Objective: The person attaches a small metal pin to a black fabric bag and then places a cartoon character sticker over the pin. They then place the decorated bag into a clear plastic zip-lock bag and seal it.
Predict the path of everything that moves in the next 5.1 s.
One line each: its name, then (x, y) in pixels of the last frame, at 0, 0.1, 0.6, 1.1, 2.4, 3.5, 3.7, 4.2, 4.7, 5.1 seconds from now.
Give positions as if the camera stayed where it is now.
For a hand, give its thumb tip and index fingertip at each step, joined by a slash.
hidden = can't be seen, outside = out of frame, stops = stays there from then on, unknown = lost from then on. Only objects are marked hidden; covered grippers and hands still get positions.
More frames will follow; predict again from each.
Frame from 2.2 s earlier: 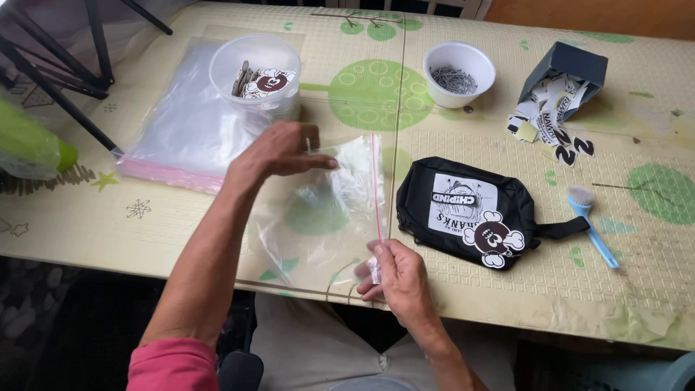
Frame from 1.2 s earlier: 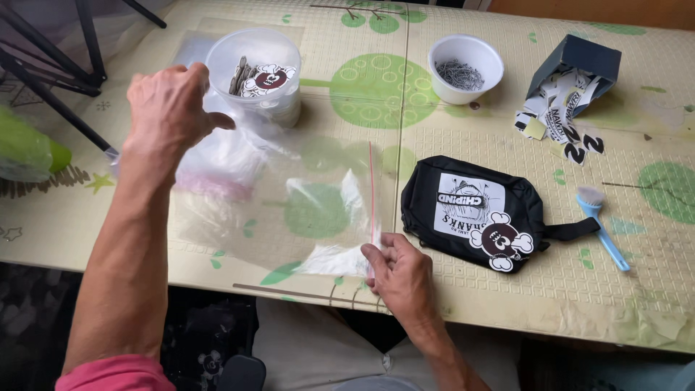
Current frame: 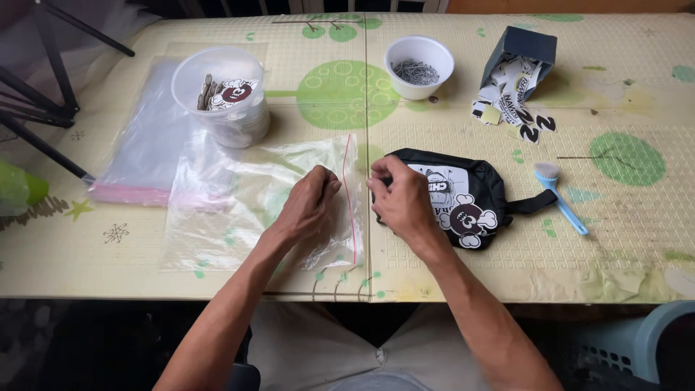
clear zip-lock bag with red strip: (261, 204) (262, 202) (266, 206) (281, 202) (273, 209) (272, 209) (270, 209) (295, 209) (328, 198) (327, 195)
black fabric pouch with cartoon tag: (443, 198) (443, 198) (439, 196) (444, 186) (402, 197) (370, 201) (358, 202) (351, 201) (352, 195) (339, 194)
left hand: (338, 181)/(332, 186) (336, 179)/(330, 184) (365, 169)/(341, 173) (359, 179)/(361, 176) (368, 162)/(371, 150) (368, 146)/(364, 152) (369, 145)/(363, 151) (392, 140)/(388, 147) (425, 139)/(421, 146) (425, 136)/(421, 145)
right hand: (371, 180)/(373, 170) (363, 179)/(365, 170) (379, 226)/(394, 202) (393, 209)/(400, 201) (366, 248)/(366, 242) (389, 244)/(403, 216) (371, 247)/(383, 218) (434, 203)/(439, 194) (420, 200)/(425, 185) (393, 201)/(404, 192)

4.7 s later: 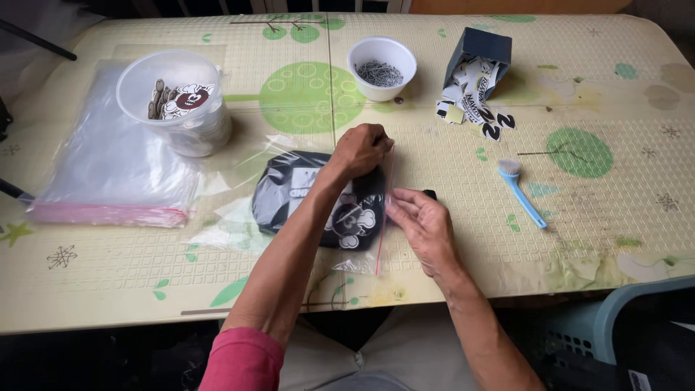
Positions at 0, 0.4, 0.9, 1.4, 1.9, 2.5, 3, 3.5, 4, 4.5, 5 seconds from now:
clear zip-lock bag with red strip: (295, 204) (294, 201) (288, 201) (318, 199) (329, 196) (328, 197) (327, 198) (335, 201) (339, 193) stops
black fabric pouch with cartoon tag: (319, 200) (307, 201) (280, 199) (308, 198) (325, 201) (327, 201) (325, 203) (333, 207) (334, 192) (329, 189) (325, 198)
left hand: (390, 141)/(387, 147) (390, 138)/(386, 147) (392, 137)/(379, 116) (261, 196)/(230, 179) (274, 209)/(259, 185) (275, 207)/(255, 180) (264, 212)/(236, 176) (264, 223)/(238, 190) (278, 229)/(262, 200) (265, 234)/(259, 203) (319, 228)/(292, 180)
right hand: (386, 203)/(391, 188) (360, 205)/(372, 195) (339, 191)/(340, 195) (389, 180)/(390, 188) (387, 175)/(396, 174) (369, 182)/(373, 180) (368, 187)/(368, 182) (372, 193)/(368, 185) (372, 176)/(373, 173) (371, 175)/(367, 171) (379, 178)/(410, 151)

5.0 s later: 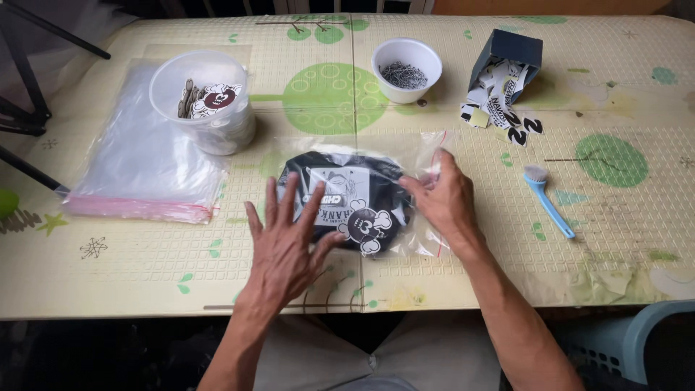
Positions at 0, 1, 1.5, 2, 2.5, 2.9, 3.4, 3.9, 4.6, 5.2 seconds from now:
left hand: (344, 230)/(319, 182) (353, 208)/(353, 166) (374, 210)/(353, 163) (373, 211)/(353, 162) (381, 185)/(372, 154) (361, 195)/(358, 158) (407, 180)/(393, 145) (423, 145)/(432, 138) (429, 145)/(431, 142) (428, 145)/(428, 143)
right hand: (403, 182)/(435, 155) (344, 208)/(361, 174) (462, 235)/(477, 222) (457, 254)/(471, 245) (374, 199)/(387, 166) (348, 197)/(371, 166) (388, 199)/(403, 173) (437, 147)/(445, 142) (447, 133)/(452, 128) (444, 138)/(457, 133)

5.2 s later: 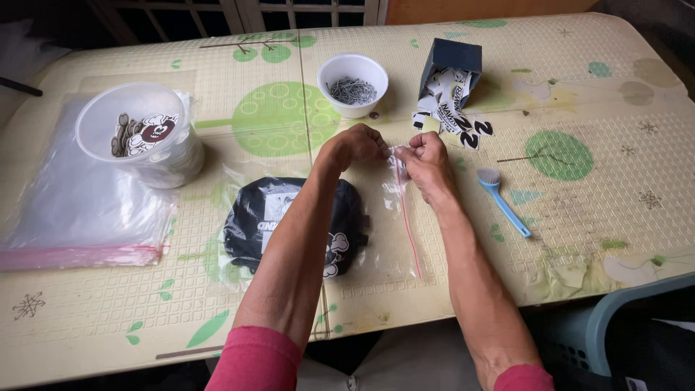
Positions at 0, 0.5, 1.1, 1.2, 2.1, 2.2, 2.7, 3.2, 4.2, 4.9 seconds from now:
left hand: (385, 156)/(386, 154) (395, 148)/(392, 150) (393, 149)/(390, 155) (392, 147)/(389, 154) (398, 154)/(396, 141) stops
right hand: (396, 149)/(410, 143) (394, 154)/(408, 147) (405, 152)/(413, 150) (397, 150)/(414, 150) (396, 159)/(410, 158) (396, 158)/(410, 158) (398, 161)/(411, 161) (401, 169)/(413, 164) (406, 181)/(419, 179) (404, 192)/(423, 186)

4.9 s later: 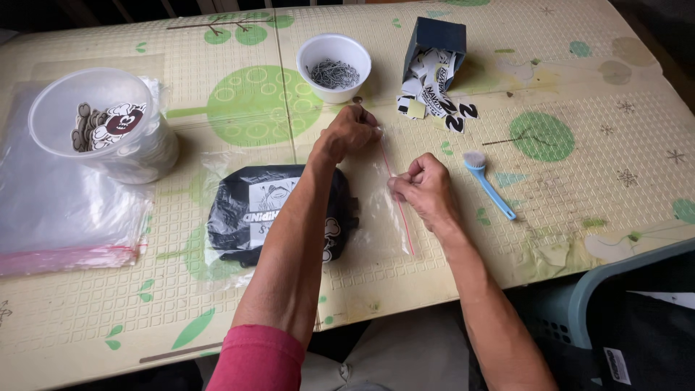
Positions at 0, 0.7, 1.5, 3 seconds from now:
right hand: (390, 179)/(408, 173) (390, 161)/(401, 156) (392, 167)/(406, 163) (401, 185)/(412, 180)

